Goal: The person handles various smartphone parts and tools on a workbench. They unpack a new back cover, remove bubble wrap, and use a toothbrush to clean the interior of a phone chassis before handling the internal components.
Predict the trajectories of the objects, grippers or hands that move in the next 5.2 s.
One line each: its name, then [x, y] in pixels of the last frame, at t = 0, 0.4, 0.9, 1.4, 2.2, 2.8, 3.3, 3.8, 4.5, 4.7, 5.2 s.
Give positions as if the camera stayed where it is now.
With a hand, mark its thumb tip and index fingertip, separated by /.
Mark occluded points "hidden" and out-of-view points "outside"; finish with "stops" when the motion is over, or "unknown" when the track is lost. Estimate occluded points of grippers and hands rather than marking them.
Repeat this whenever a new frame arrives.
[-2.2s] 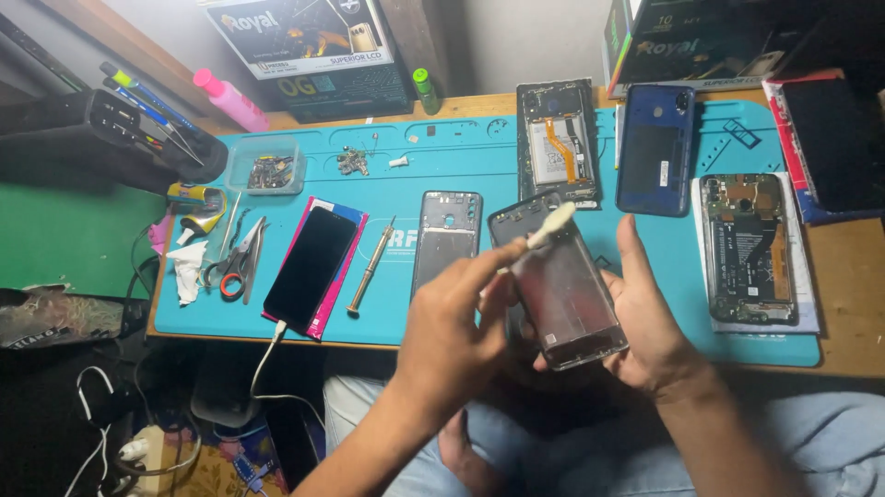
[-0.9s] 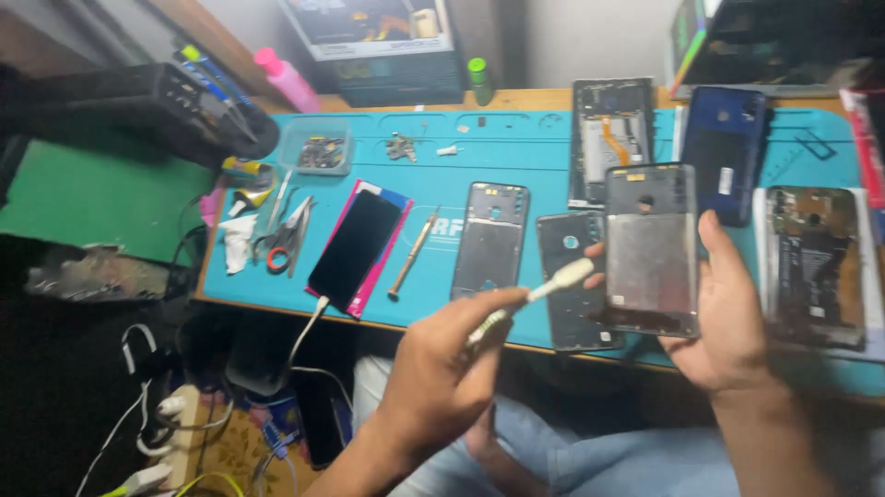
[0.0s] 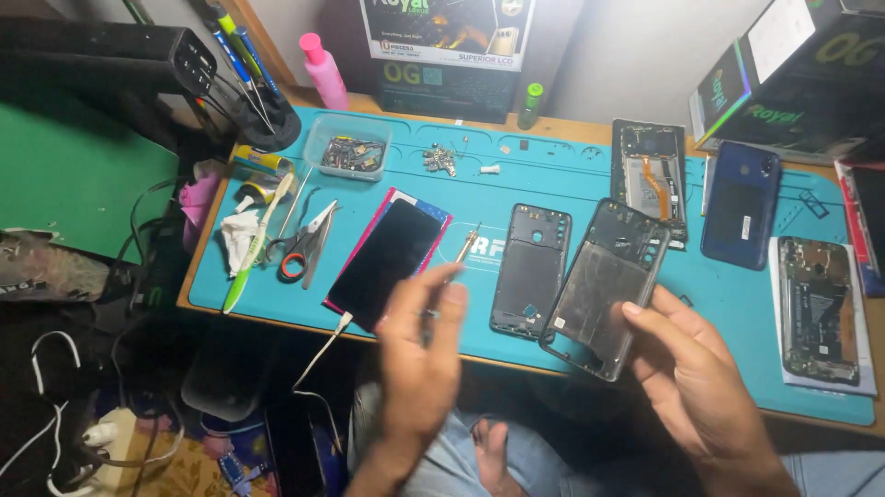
gray phone midframe with shiny metal plate: [606, 289] [612, 304] [626, 280] [647, 303] [669, 306] [645, 310] [628, 304] [626, 305] [599, 283] [557, 272] [533, 275]
opened phone with black battery and green circuit board: [817, 309] [817, 309] [817, 309] [817, 309] [817, 309] [808, 307] [809, 309] [757, 338] [727, 345] [728, 349] [690, 356]
left hand: [456, 290]/[463, 267] [559, 314]/[602, 281] [613, 344]/[609, 280] [653, 366]/[611, 288] [669, 358]/[643, 286] [643, 366]/[610, 300] [637, 371]/[582, 288] [640, 368]/[584, 290] [617, 336]/[568, 269] [568, 321]/[530, 263] [541, 323]/[510, 270]
right hand: [631, 309]/[610, 281] [629, 323]/[604, 289] [669, 332]/[650, 274] [701, 329]/[671, 294] [798, 316]/[852, 297] [771, 306]/[851, 286] [867, 295]/[834, 265] [809, 310]/[773, 269] [776, 317]/[750, 278] [778, 320]/[752, 277] [736, 324]/[699, 289]

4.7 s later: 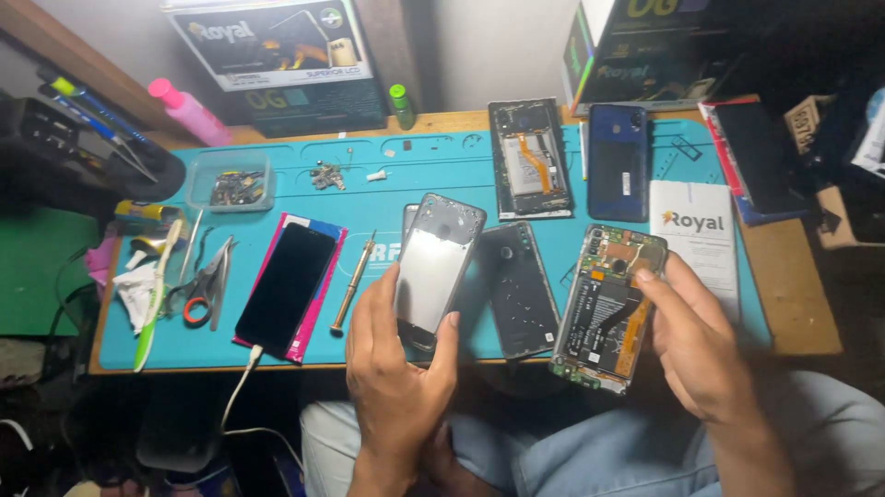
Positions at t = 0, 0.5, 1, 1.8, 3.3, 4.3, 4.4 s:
opened phone with black battery and green circuit board: [608, 309] [574, 323] [525, 329] [528, 320] [537, 334] [560, 347] [559, 347]
left hand: [448, 316]/[395, 268] [438, 319]/[396, 275] [524, 282]/[508, 237] [537, 268]/[519, 237] [538, 275]/[522, 248] [550, 282]/[553, 255] [550, 285]/[548, 255]
right hand: [645, 273]/[625, 234] [610, 284]/[580, 256] [541, 319]/[517, 256] [562, 291]/[524, 253] [565, 304]/[551, 256] [582, 288]/[557, 279] [582, 286]/[559, 276]

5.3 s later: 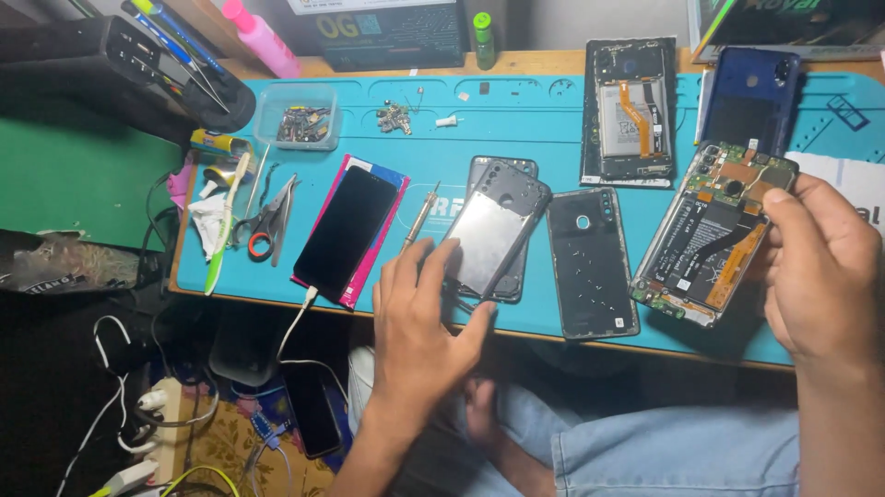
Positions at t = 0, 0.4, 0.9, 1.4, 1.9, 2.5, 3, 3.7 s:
gray phone midframe with shiny metal plate: [492, 232] [466, 211] [447, 193] stops
opened phone with black battery and green circuit board: [714, 235] [740, 236] [789, 239] [774, 240] stops
small black phone component: hidden hidden [467, 283] [462, 289] [478, 260] [484, 249] [478, 252] [474, 248]
left hand: [489, 305]/[454, 244] [461, 274]/[429, 224] [473, 293]/[471, 267] [479, 302]/[471, 294] [463, 267]/[475, 260] [479, 259]/[497, 235] [474, 255]/[483, 235] [471, 232]/[476, 218]
right hand: [775, 195]/[754, 180] [807, 196]/[786, 188] [854, 200]/[829, 204] [835, 203]/[845, 209] [834, 200]/[805, 202] [837, 200]/[804, 198] [831, 198]/[801, 188] [837, 198]/[800, 183]

